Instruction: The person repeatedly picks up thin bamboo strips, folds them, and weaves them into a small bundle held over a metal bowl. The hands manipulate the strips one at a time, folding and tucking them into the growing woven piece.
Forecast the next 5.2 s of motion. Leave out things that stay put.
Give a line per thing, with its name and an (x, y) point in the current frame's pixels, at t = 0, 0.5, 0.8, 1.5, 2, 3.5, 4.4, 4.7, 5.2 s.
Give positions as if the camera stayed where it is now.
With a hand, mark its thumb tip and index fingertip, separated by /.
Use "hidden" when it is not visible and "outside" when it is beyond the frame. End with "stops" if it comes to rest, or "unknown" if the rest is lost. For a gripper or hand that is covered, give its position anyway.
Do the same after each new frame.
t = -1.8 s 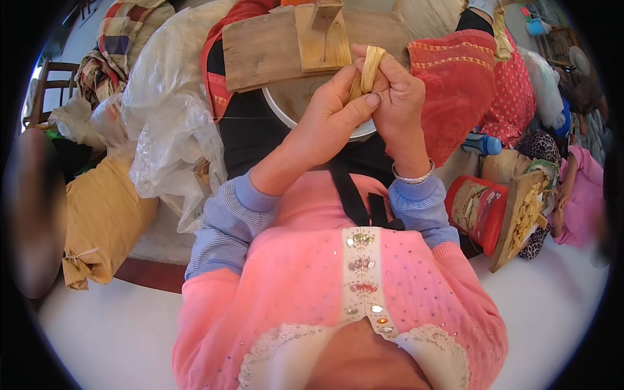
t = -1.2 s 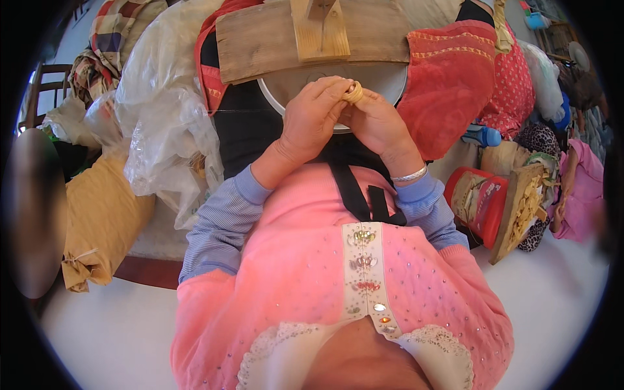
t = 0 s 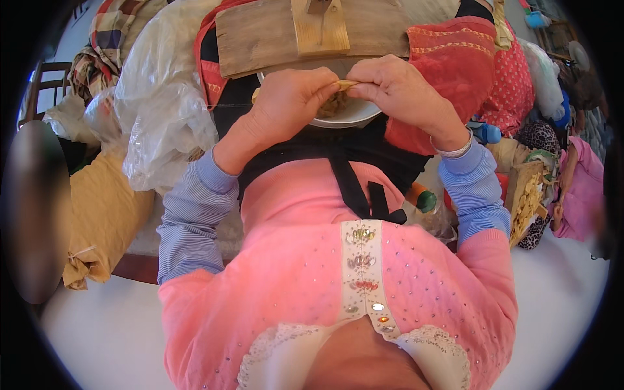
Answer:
short pale yellow bamboo strip: (343, 86) (326, 35) (322, 31) (335, 94) (344, 60) (340, 91) (257, 74) (268, 73) (283, 75)
left hand: (332, 90)/(329, 87) (308, 34)/(309, 39) (302, 22)/(299, 26) (325, 34)/(326, 56) (342, 79)/(344, 75) (326, 99)/(322, 96) (262, 83)/(273, 78) (263, 88)/(274, 89) (293, 110)/(300, 103)
right hand: (349, 94)/(350, 83) (348, 33)/(344, 36) (338, 28)/(339, 24) (326, 102)/(318, 107) (342, 57)/(340, 51) (346, 99)/(353, 91) (282, 120)/(271, 107) (283, 120)/(276, 106) (285, 116)/(287, 109)

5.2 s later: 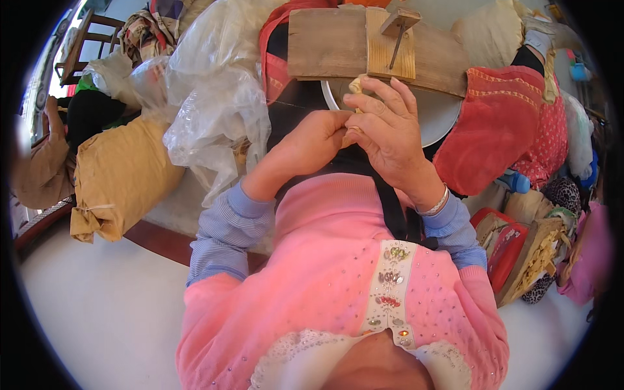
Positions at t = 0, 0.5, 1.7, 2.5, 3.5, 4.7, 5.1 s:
short pale yellow bamboo strip: (357, 90) (385, 110) (394, 106) (398, 116) (404, 67) (416, 81) (406, 92)
left hand: (357, 125)/(364, 120) (381, 113)/(374, 110) (386, 95)/(390, 84) (390, 100)/(380, 112) (385, 64)/(385, 59) (405, 74)/(405, 67) (396, 87)/(401, 86)
right hand: (352, 130)/(356, 124) (398, 96)/(396, 98) (401, 100)/(392, 91) (409, 127)/(408, 129) (422, 73)/(422, 72) (423, 84)/(412, 81) (423, 100)/(421, 88)

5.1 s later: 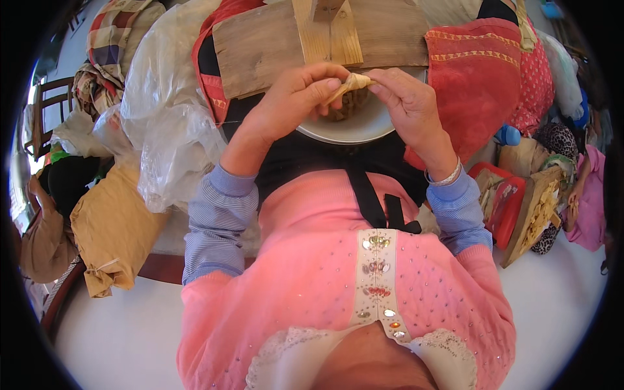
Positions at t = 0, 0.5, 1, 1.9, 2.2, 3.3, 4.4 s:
short pale yellow bamboo strip: (351, 84) (335, 97) (330, 99) (364, 138) (345, 114) hidden hidden
left hand: (336, 83)/(345, 77) (331, 107)/(350, 107) (317, 113)/(330, 120) (351, 129)/(347, 144) (333, 133)/(335, 146) (309, 75)/(305, 104) (412, 20)/(382, 53)
right hand: (372, 87)/(368, 73) (349, 118)/(350, 110) (328, 115)/(325, 101) (369, 138)/(363, 126) (360, 132)/(357, 105) unknown

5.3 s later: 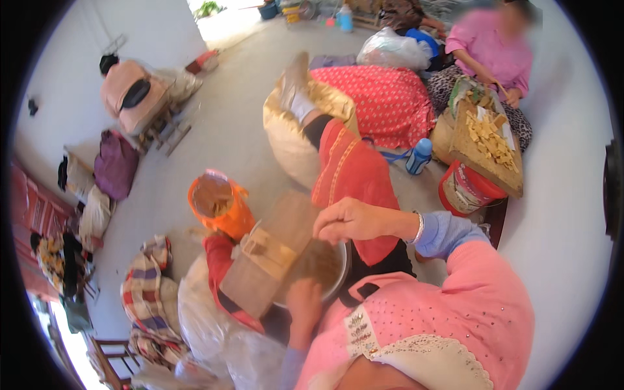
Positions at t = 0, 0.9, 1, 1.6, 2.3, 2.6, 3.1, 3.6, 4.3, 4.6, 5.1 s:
long pale yellow bamboo strip: hidden hidden hidden hidden (282, 379) (282, 350) (338, 303) (296, 321) (310, 308) (324, 294) (330, 272)
left hand: (317, 287)/(315, 283) (286, 357)/(294, 357) (287, 368)/(293, 368) (294, 356)/(291, 358) (298, 368)/(296, 363) (339, 357)/(340, 349) (383, 337)/(380, 327) (325, 325)/(324, 316) (299, 358)/(299, 356) (374, 310)/(374, 308) (326, 281)/(319, 277)
right hand: (324, 236)/(319, 236) (324, 299)/(323, 299) (324, 311)/(325, 309) (330, 290)/(329, 289) (308, 359)/(288, 365) (311, 347)/(297, 344) (400, 216)/(373, 208) (339, 322)/(308, 308) (352, 279)/(346, 274) (349, 277)/(342, 274) (351, 267)/(345, 262)

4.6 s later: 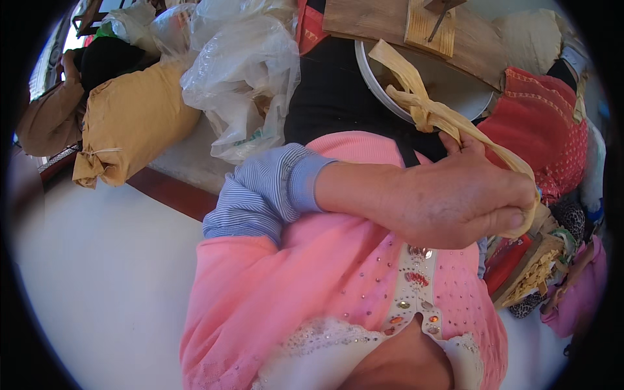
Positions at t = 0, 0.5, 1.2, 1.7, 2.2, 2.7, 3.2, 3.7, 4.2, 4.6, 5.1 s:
long pale yellow bamboo strip: (434, 112) (443, 105) (427, 110) (433, 118) (414, 65) (397, 55) (458, 115) (469, 81) (433, 87) (431, 79) (419, 80)
left hand: (506, 235)/(495, 225) (435, 105)/(437, 93) (400, 92)/(398, 91) (390, 118)/(395, 110) (445, 121)/(450, 102) (440, 107)/(450, 90) (452, 119)/(447, 120) (471, 99)/(477, 95) (418, 87)/(430, 72) (436, 85)/(438, 69) (401, 84)/(401, 86)
right hand: (441, 133)/(440, 121) (455, 132)/(457, 121) (463, 164)/(467, 162) (455, 158)/(457, 144) (438, 116)/(446, 114) (443, 104)/(460, 112) (461, 92)/(466, 101) (470, 71)/(461, 58) (428, 84)/(422, 81) (429, 78)/(424, 70) (448, 72)/(448, 65)

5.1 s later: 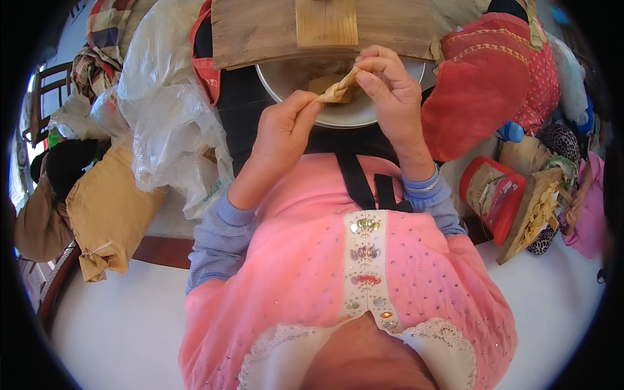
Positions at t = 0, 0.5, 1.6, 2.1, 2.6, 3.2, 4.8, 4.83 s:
long pale yellow bamboo strip: (336, 90) (347, 85) (358, 82) (337, 41) (327, 23) (314, 42) (353, 73) (349, 69)
left hand: (319, 102)/(321, 103) (323, 92)/(324, 83) (322, 81)/(321, 95) (314, 39)/(319, 44) (306, 16)/(308, 17) (303, 42)/(302, 42) (348, 78)/(340, 71) (347, 73)/(339, 71)
right hand: (364, 69)/(363, 58) (362, 89)/(364, 71) (382, 97)/(396, 100) (359, 45)/(352, 40) (350, 30)/(351, 26) (354, 38)/(359, 31) (349, 83)/(343, 75) (350, 80)/(346, 72)

